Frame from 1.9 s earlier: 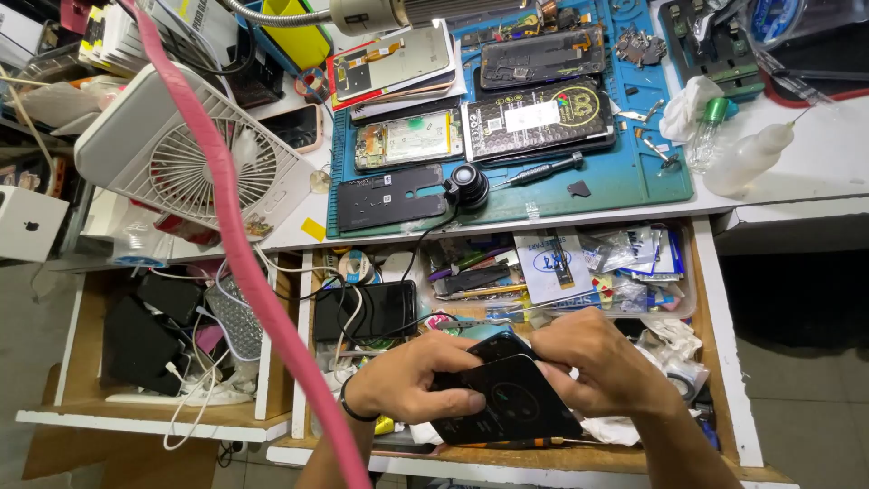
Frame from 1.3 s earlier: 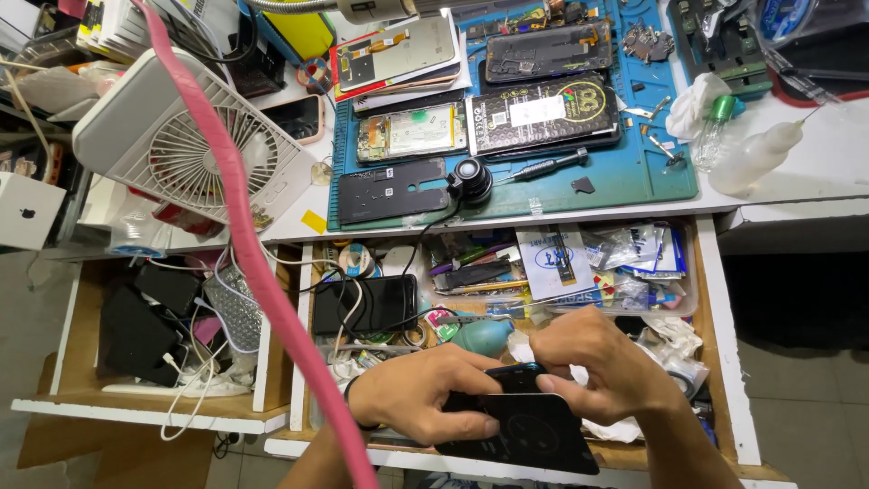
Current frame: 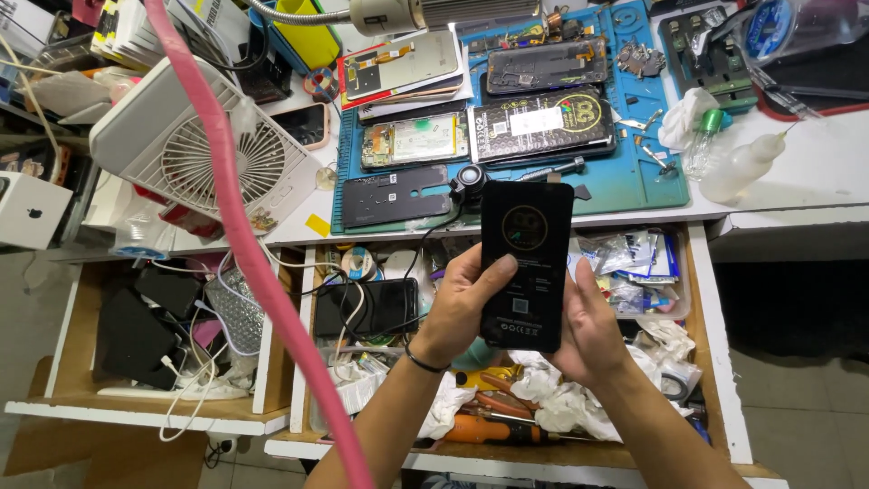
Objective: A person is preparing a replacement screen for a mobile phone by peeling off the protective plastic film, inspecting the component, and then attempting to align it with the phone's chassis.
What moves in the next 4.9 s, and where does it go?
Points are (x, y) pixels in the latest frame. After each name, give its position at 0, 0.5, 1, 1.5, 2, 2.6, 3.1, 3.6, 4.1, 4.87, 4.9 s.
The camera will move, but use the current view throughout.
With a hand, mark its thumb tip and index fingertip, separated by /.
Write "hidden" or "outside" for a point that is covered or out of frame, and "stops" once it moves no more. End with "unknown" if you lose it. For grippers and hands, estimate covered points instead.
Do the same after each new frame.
black replacement screen with printed film: (525, 266) (555, 265) (553, 265) (546, 268) (539, 274) (537, 267) (514, 259) (467, 269) (491, 269) (525, 268) (524, 268)
dark phone chassis: (530, 272) (541, 265) (543, 265) (546, 265) (539, 272) (540, 267) (519, 259) (481, 267) (442, 245) (525, 270) (524, 270)
left hand: (519, 257)/(526, 265) (545, 264)/(554, 243) (542, 267)/(541, 234) (538, 269)/(514, 210) (529, 273)/(493, 208) (546, 295)/(504, 229) (538, 295)/(509, 230) (463, 282)/(502, 224) (409, 247)/(460, 209) (510, 282)/(492, 225) (502, 282)/(491, 228)
right hand: (583, 266)/(525, 245) (596, 250)/(536, 241) (597, 248)/(533, 239) (608, 262)/(533, 248) (590, 276)/(534, 250) (537, 289)/(517, 246) (513, 335)/(538, 231) (515, 314)/(532, 246) (566, 289)/(554, 262) (549, 269)/(529, 241) (549, 269)/(529, 242)

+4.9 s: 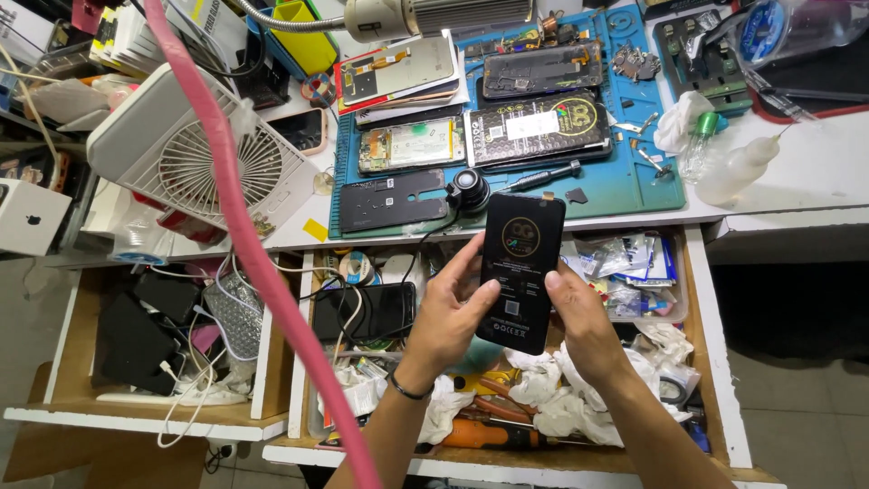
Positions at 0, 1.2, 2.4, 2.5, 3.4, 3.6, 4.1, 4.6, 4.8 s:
left hand: (498, 286)/(486, 231) (483, 280)/(486, 242) (492, 277)/(486, 230) (502, 284)/(495, 235) (531, 277)/(481, 219) (520, 275)/(471, 222) (537, 272)/(476, 220) stops
right hand: (545, 272)/(525, 245) (553, 272)/(530, 261) (544, 275)/(530, 234) (538, 281)/(553, 227) (528, 303)/(520, 245) (532, 294)/(524, 243) (548, 285)/(538, 235) (552, 291)/(540, 241) (556, 289)/(544, 239)

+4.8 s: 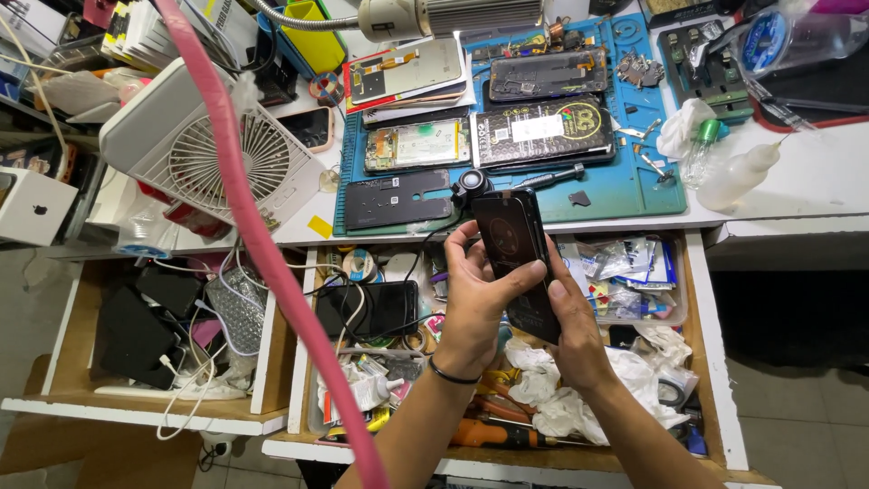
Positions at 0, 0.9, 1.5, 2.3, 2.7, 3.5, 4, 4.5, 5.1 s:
black replacement screen with printed film: (517, 265) (525, 270) (583, 260) (601, 264) (600, 259) (580, 275) (570, 291) (565, 321) (563, 365)
dark phone chassis: (527, 265) (525, 263) (536, 254) (560, 252) (559, 251) (536, 259) (528, 269) (510, 288) (506, 341)
left hand: (546, 272)/(481, 224) (488, 259)/(488, 250) (528, 254)/(544, 217) (558, 291)/(540, 333) (552, 284)/(531, 324) (510, 235)/(511, 271) (485, 220)/(479, 258) (441, 232)/(428, 291) (474, 301)/(447, 336)
right hand: (560, 288)/(548, 240) (600, 279)/(577, 224) (635, 271)/(580, 246) (629, 270)/(599, 250) (629, 266)/(601, 240) (614, 281)/(585, 246) (604, 290)/(572, 256) (599, 313)/(562, 298) (595, 352)/(560, 371)

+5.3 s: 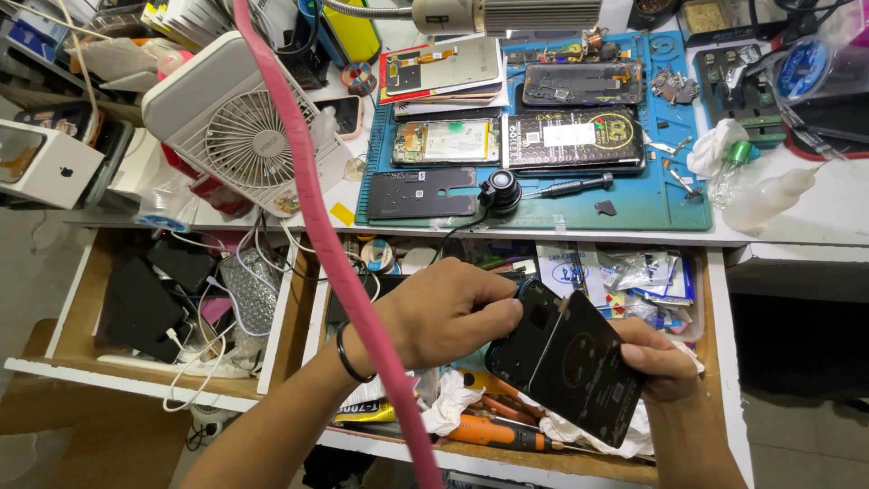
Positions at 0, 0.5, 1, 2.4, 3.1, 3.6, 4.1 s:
black replacement screen with printed film: (587, 369) (570, 371) (572, 374) (523, 320) (536, 342) (531, 336) (483, 271)
dark phone chassis: (530, 340) (513, 347) (511, 350) (544, 308) (542, 329) (539, 323) (502, 263)
left hand: (514, 297)/(487, 333) (497, 277)/(469, 334) (510, 283)/(473, 291) (514, 294)/(527, 289) (525, 315)/(540, 313) (523, 307)/(537, 304) (460, 250)/(479, 232)
right hand: (621, 362)/(587, 379) (604, 363)/(578, 379) (606, 354)/(585, 378) (560, 291)/(557, 311) (595, 283)/(582, 322) (601, 284)/(571, 320) (551, 321)/(538, 351)

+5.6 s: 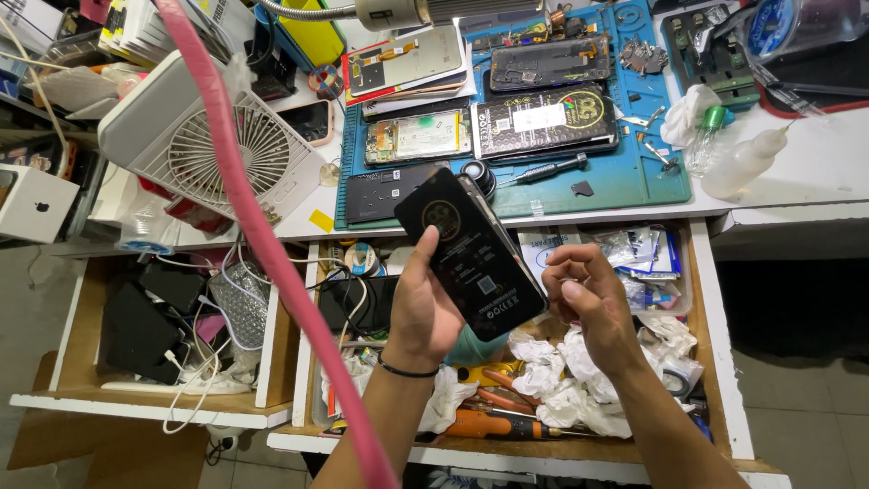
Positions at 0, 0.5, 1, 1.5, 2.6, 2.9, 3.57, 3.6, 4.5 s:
black replacement screen with printed film: (468, 255) (511, 283) (499, 243) (471, 203) (528, 255) (541, 257) (546, 262) (543, 262) (534, 274)
dark phone chassis: (482, 254) (515, 283) (507, 294) (501, 265) (529, 269) (540, 266) (533, 266) stops
left hand: (435, 232)/(462, 220) (501, 250)/(512, 258) (493, 231)/(501, 245) (457, 200)/(474, 196) (525, 253)/(533, 257) (535, 264)/(540, 265) (542, 284)/(545, 263) (539, 286)/(541, 261) (544, 312)/(527, 248)
right hand: (572, 283)/(555, 264) (536, 277)/(534, 304) (601, 249)/(576, 260) (514, 306)/(517, 340) (590, 248)/(499, 269) (598, 246)/(512, 265) (584, 244)/(518, 273) (583, 243)/(517, 273) (582, 249)/(499, 270)

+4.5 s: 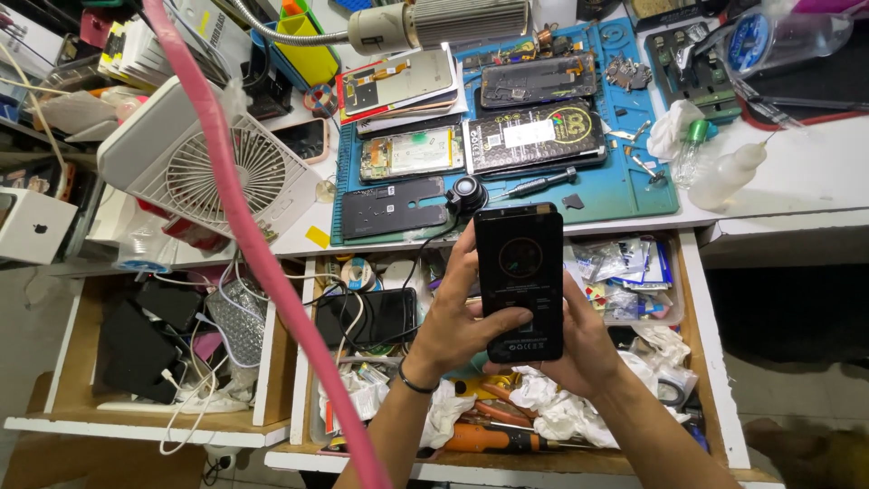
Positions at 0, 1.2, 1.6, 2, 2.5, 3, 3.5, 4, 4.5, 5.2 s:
black replacement screen with printed film: (521, 287) (516, 270) (512, 266) (517, 260) (477, 256) (453, 273) (451, 272) (429, 270) (438, 274) (488, 276)
dark phone chassis: (519, 278) (530, 270) (524, 265) (536, 265) (550, 256) (551, 260) (553, 258) (561, 254) stops
left hand: (532, 323)/(514, 261) (544, 310)/(479, 245) (534, 288)/(487, 236) (541, 282)/(498, 229) (507, 288)/(464, 235) (461, 288)/(427, 234) (453, 284)/(419, 227) (441, 294)/(403, 232) (480, 320)/(422, 246) (531, 320)/(459, 242)
right hand: (567, 261)/(487, 284) (557, 282)/(498, 292) (541, 286)/(495, 293) (546, 280)/(517, 254) (583, 273)/(513, 259) (577, 280)/(512, 270) (535, 338)/(509, 268) (516, 334)/(499, 273) (519, 317)/(505, 264) (550, 312)/(511, 260)

